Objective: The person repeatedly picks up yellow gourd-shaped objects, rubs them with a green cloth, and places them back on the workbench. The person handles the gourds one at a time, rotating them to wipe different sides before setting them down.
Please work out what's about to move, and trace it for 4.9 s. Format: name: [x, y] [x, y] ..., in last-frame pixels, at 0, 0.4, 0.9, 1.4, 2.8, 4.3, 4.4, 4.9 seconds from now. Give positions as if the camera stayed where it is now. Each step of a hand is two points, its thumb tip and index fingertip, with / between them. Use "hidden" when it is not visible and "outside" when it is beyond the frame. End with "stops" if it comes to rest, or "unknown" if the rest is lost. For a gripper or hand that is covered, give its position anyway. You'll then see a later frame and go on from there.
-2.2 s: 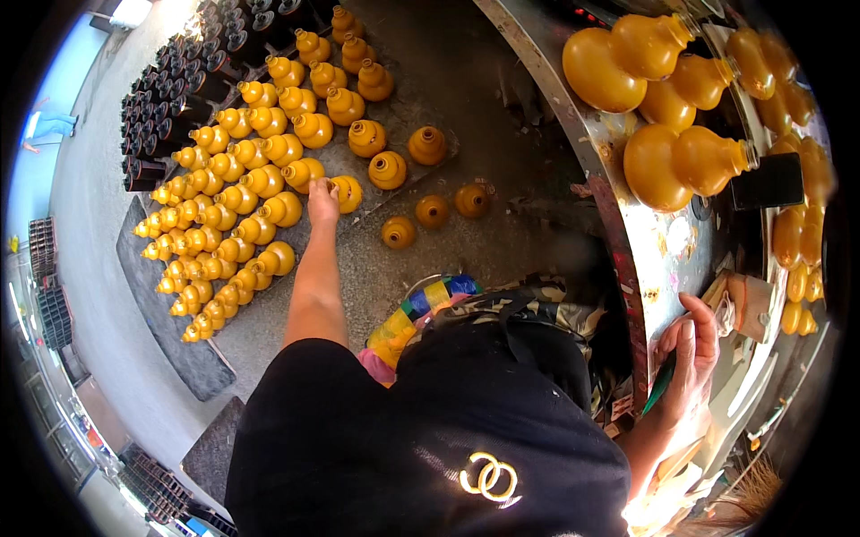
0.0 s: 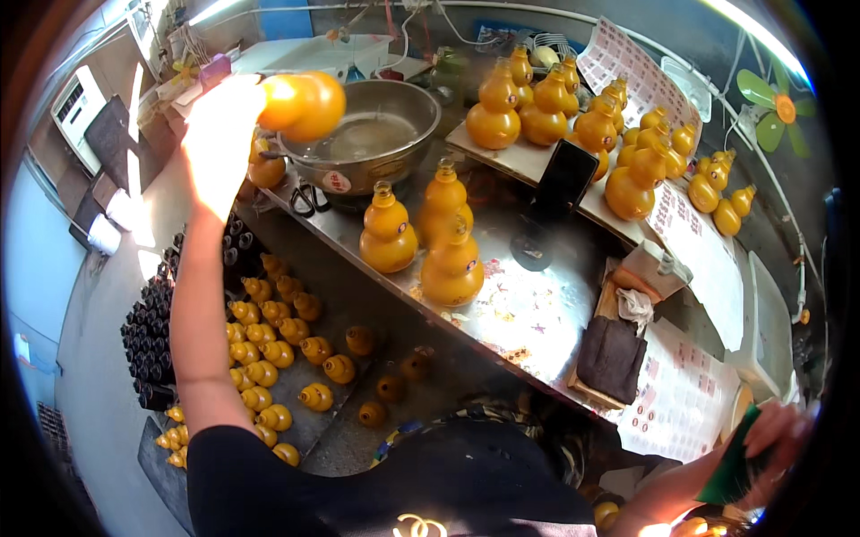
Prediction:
yellow gourd-shaped bottle: [296, 105] [353, 119] [363, 115] [359, 119] [327, 93] [715, 325] [715, 325] [645, 312]
green wiping cloth: [736, 460] [710, 450] [730, 423] [742, 413] hidden [744, 453] [749, 439] [630, 398]
left hand: [244, 117]/[243, 99] [342, 115]/[346, 110] [336, 123]/[345, 118] [335, 121]/[340, 115] [296, 41]/[294, 38] unknown

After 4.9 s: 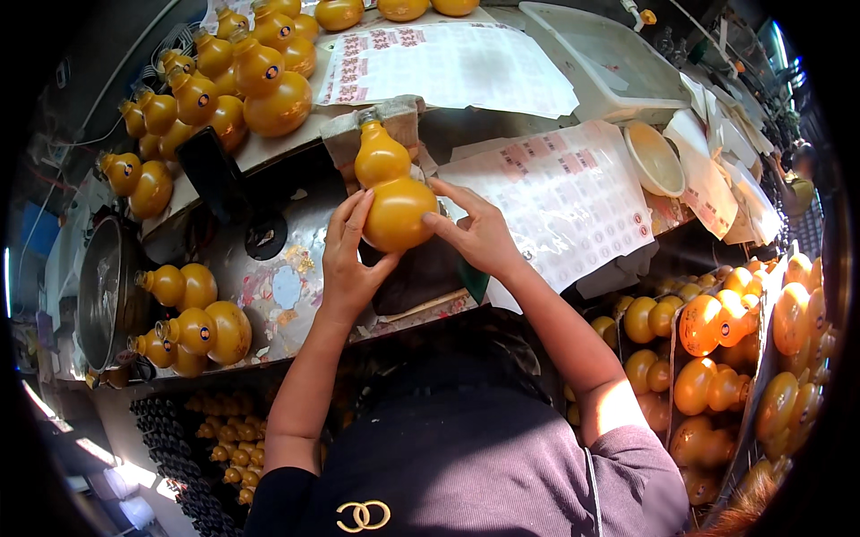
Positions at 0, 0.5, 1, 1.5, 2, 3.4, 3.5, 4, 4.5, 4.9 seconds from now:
green wiping cloth: [473, 278] [469, 288] [525, 280] [610, 274] [597, 289] [522, 262] [523, 263] [517, 258] [485, 224] [453, 202]
small round blue and orange sticker: hidden hidden hidden hidden hidden [483, 202] [484, 204] [475, 196] [420, 170] [379, 165]
left hand: [395, 249]/[373, 193] [396, 259]/[358, 200] [406, 239]/[376, 180] [397, 237]/[361, 184] [401, 239]/[366, 185] [408, 250]/[391, 192] [408, 256]/[364, 197] stops
right hand: [424, 223]/[435, 184] [418, 244]/[433, 183] [507, 216]/[515, 190] [620, 224]/[626, 215] [607, 248]/[604, 260] [490, 200]/[499, 209] [491, 202]/[499, 210] [484, 195]/[491, 204] [427, 166]/[436, 170] [383, 164]/[395, 164]

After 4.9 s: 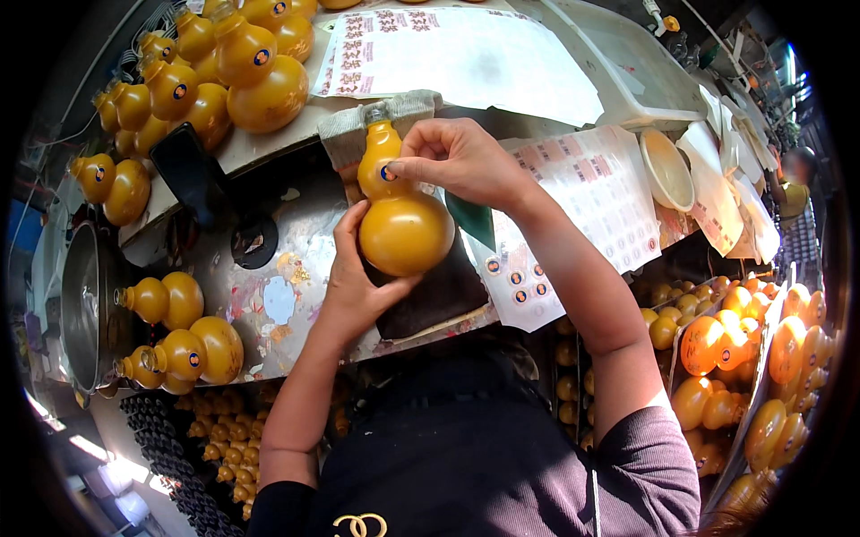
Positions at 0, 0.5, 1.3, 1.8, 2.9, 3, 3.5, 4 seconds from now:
left hand: [414, 272]/[368, 203] [374, 165]/[368, 148] [376, 163]/[372, 147] [374, 161]/[374, 146] [364, 151]/[377, 146] [372, 153]/[380, 148] [362, 156]/[377, 148] [371, 175]/[377, 153]
right hand: [394, 172]/[407, 171] [407, 146]/[414, 154] [392, 164]/[400, 161] [405, 158]/[402, 164] [390, 157]/[401, 170] [388, 160]/[402, 173] [400, 153]/[401, 172] [403, 168]/[401, 173]

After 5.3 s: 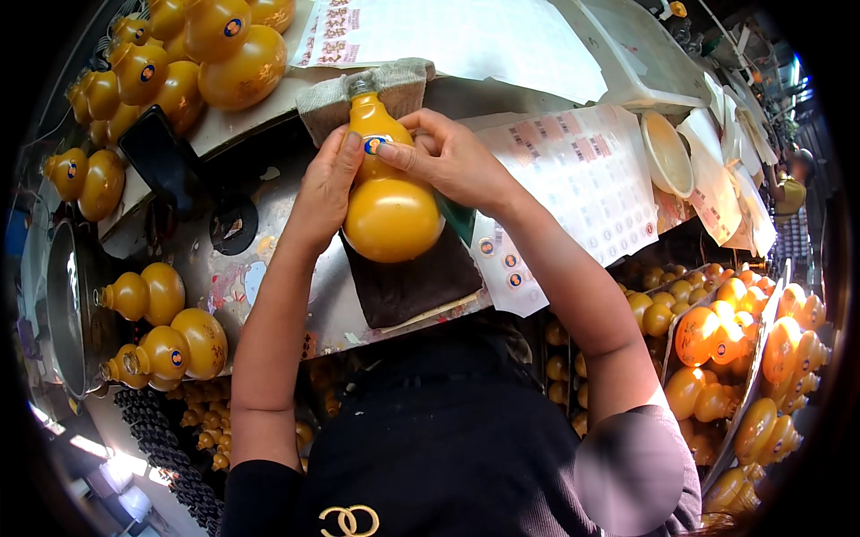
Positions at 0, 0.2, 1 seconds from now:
green wiping cloth: [458, 217] [454, 211] [384, 178]
left hand: [354, 131]/[377, 130] [346, 130]/[373, 131] [337, 139]/[369, 127]
right hand: [384, 154]/[394, 141] [406, 125]/[399, 143] [420, 185]/[391, 183]

